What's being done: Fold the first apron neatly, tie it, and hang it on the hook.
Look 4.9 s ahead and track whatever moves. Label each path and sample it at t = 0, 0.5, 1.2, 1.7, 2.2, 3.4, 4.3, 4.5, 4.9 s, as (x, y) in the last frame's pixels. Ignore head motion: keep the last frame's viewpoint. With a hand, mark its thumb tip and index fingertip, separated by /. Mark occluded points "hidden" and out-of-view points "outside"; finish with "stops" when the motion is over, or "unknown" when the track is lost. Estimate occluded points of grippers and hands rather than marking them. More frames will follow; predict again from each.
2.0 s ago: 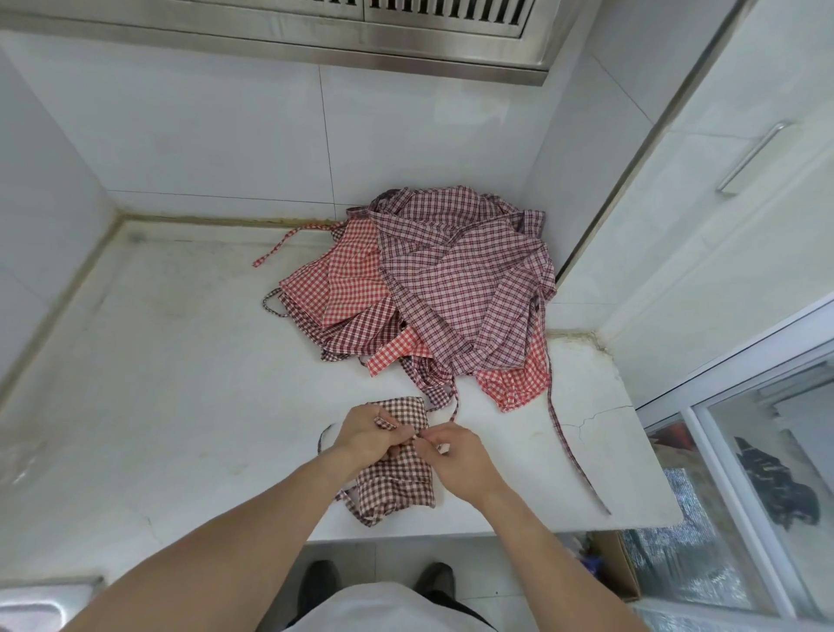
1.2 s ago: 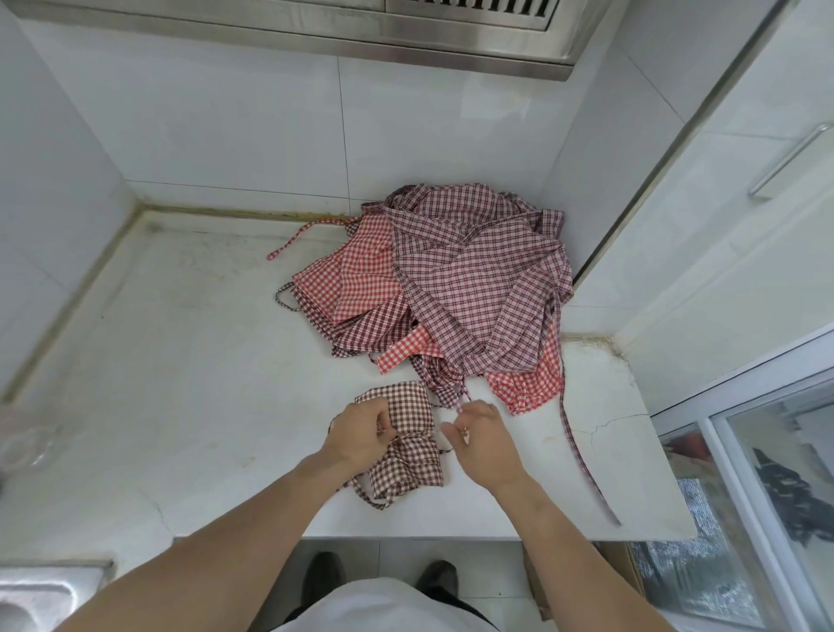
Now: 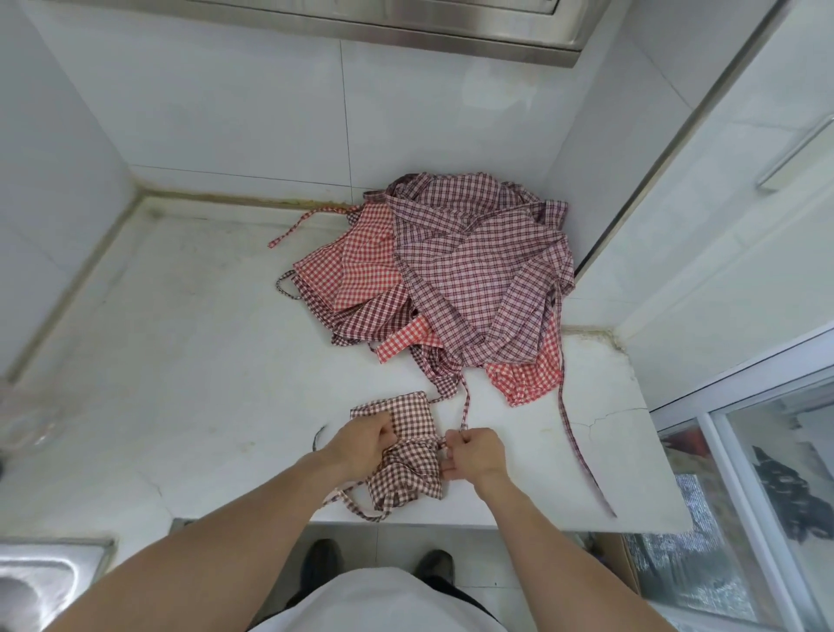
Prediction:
brown and white checked apron: (401, 451) (406, 447) (406, 452) (407, 465) (411, 464) (414, 472) (415, 482) (410, 467) (411, 465)
left hand: (394, 433)/(386, 443) (393, 440)/(386, 444) (391, 444)/(387, 447) (415, 442)/(403, 447) (411, 455)/(413, 445) (410, 448)/(412, 453) (437, 475)/(435, 470) (427, 458)/(423, 454) (425, 451)/(428, 447)
right hand: (451, 436)/(449, 454) (456, 421)/(464, 442) (422, 409)/(427, 431) (398, 462)/(405, 454) (413, 448)/(410, 444) (417, 437)/(431, 445) (422, 438)/(419, 447) (424, 445)/(433, 454) (429, 442)/(427, 436)

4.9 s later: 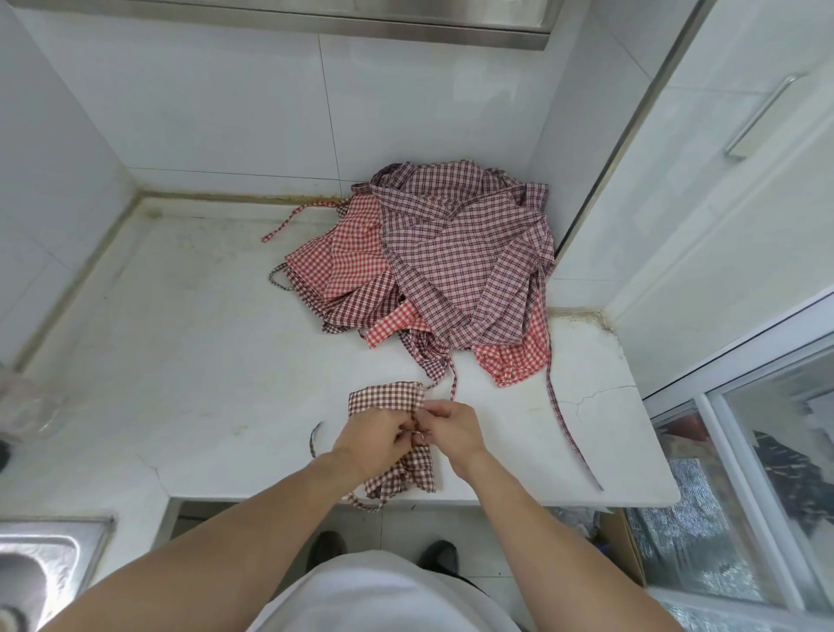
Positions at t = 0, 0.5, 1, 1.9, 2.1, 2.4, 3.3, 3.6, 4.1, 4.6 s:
brown and white checked apron: (397, 443) (392, 446) (394, 443) (395, 444) (399, 438) (401, 437) (388, 432) (386, 430) (436, 361) (440, 350)
left hand: (410, 429)/(415, 426) (412, 423)/(415, 434) (410, 425)/(417, 433) (419, 423)/(422, 429) (406, 413)/(399, 419) (399, 410)/(388, 417) (372, 407)/(347, 381) (388, 415)/(372, 415) (382, 374)/(380, 380) (385, 355)/(390, 370)
right hand: (415, 421)/(413, 415) (414, 436)/(414, 433) (419, 431)/(419, 419) (420, 431)/(421, 432) (422, 435)/(424, 437) (423, 442)/(427, 446) (414, 435)/(424, 432) (392, 438)/(406, 430) (419, 373)/(419, 364) (445, 347)/(426, 346)

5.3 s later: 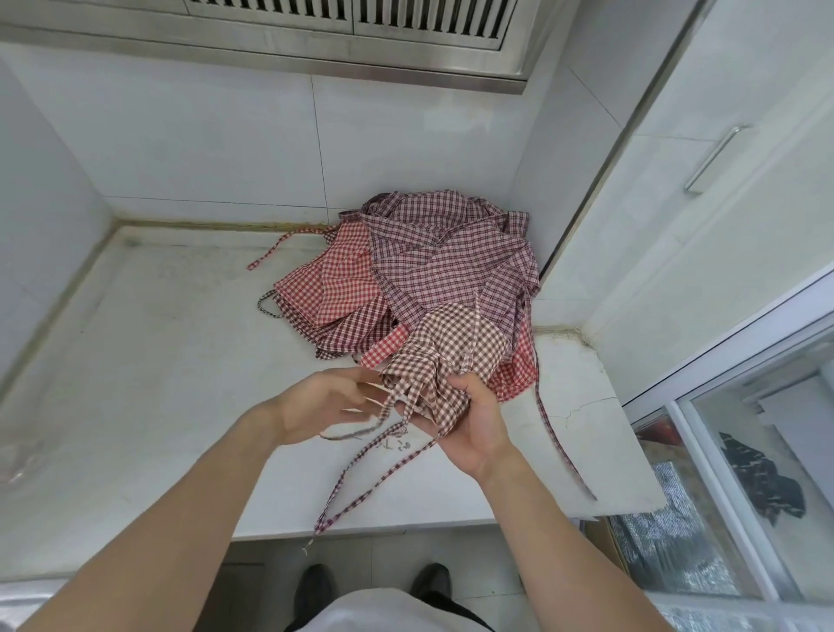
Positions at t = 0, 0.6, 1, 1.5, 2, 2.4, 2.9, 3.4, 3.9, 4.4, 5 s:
brown and white checked apron: (443, 365) (403, 388) (404, 431) (391, 422) (418, 442) (409, 470) (415, 468) (426, 467) (432, 436) (347, 463) (360, 474)
left hand: (373, 394)/(394, 387) (386, 384)/(376, 391) (378, 413)/(357, 415) (353, 407)/(341, 414) (383, 411)/(370, 435) (408, 453)/(398, 473) (429, 451)/(409, 469) (438, 447)/(417, 453) (434, 406)/(417, 434) (327, 444)/(311, 458) (319, 467)/(324, 467)
right hand: (436, 377)/(417, 365) (398, 432)/(404, 443) (429, 417)/(434, 415) (410, 483)/(411, 414) (422, 441)/(432, 426) (405, 470)/(403, 455) (455, 459)/(468, 480) (448, 437)/(461, 457) (442, 389)/(439, 414) (344, 423)/(335, 438) (335, 447)/(329, 445)

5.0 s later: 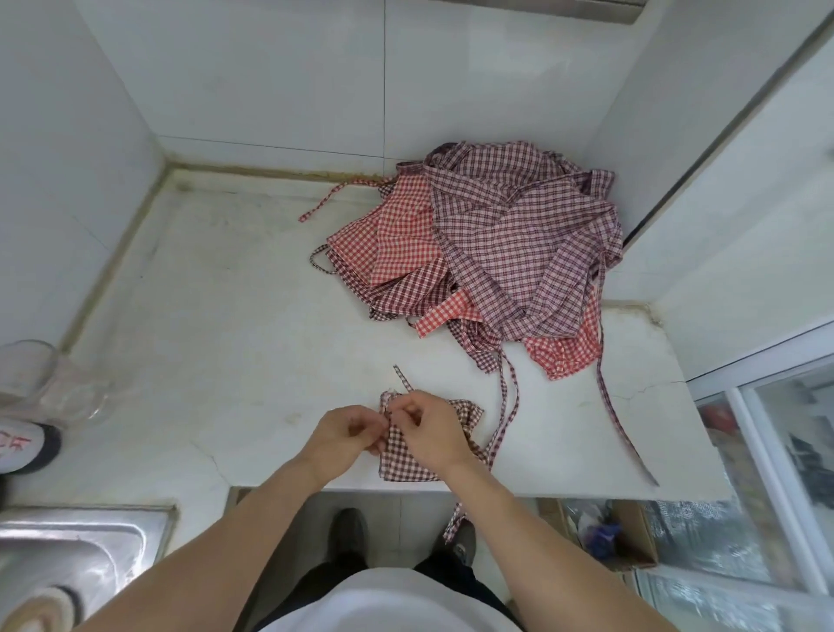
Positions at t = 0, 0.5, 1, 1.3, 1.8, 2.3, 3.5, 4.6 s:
brown and white checked apron: (420, 440) (440, 443) (445, 446) (447, 441) (456, 432) (462, 434) (460, 422) (452, 418)
left hand: (379, 430)/(384, 430) (406, 432)/(405, 425) (417, 425)/(409, 422) (426, 412)/(415, 418) (408, 426)/(424, 415) (433, 409)/(434, 413) (394, 412)/(387, 415) (395, 389)/(398, 398)
right hand: (396, 412)/(390, 409) (416, 414)/(406, 407) (415, 411)/(416, 434) (430, 394)/(429, 414) (451, 388)/(452, 413) (457, 408)/(458, 383) (479, 414)/(483, 425) (469, 389)/(468, 402)

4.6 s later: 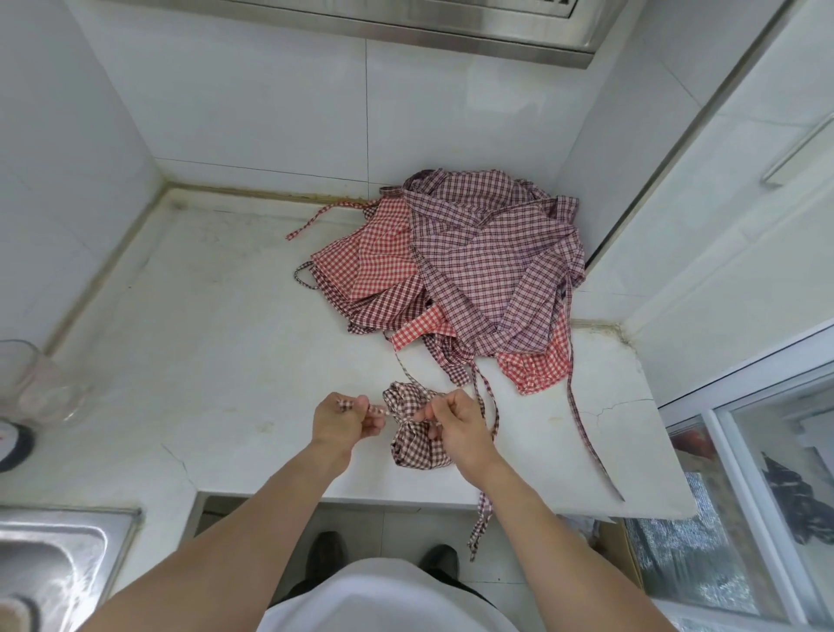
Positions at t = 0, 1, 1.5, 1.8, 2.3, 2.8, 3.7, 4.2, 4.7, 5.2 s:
left hand: (365, 397)/(367, 406) (409, 435)/(401, 426) (388, 433)/(389, 431) (387, 432)/(384, 443) (389, 435)/(378, 443) (410, 423)/(398, 439) (406, 442)/(399, 442) (388, 437)/(384, 438) (393, 441)/(402, 429) (398, 428)/(400, 435)
right hand: (435, 397)/(433, 410) (411, 432)/(413, 445) (399, 433)/(402, 448) (402, 436)/(411, 449) (399, 433)/(410, 450) (402, 434)/(394, 433) (401, 418)/(399, 426) (399, 421)/(403, 420) (407, 422)/(405, 425) (405, 434)/(406, 415)

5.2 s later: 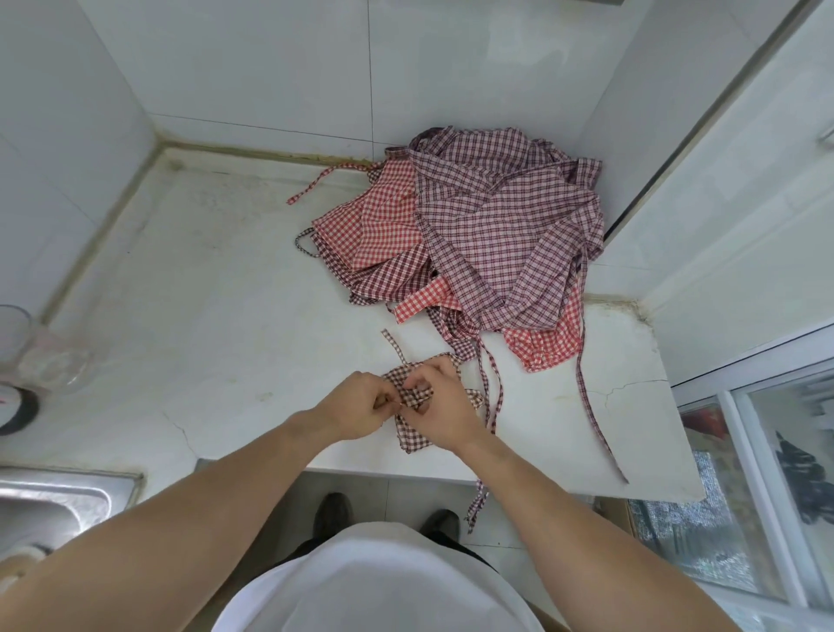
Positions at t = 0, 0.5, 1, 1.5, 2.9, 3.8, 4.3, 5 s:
brown and white checked apron: (424, 401) (425, 399) (421, 396) (420, 395) (482, 313) outside outside outside
left hand: (397, 404)/(399, 411) (396, 406)/(389, 415) (391, 397)/(383, 406) (385, 394)/(379, 398) (485, 273)/(487, 261) outside unknown
right hand: (404, 410)/(405, 391) (406, 410)/(403, 399) (406, 419)/(409, 423) (410, 429)/(417, 436) (511, 260)/(497, 282) outside unknown

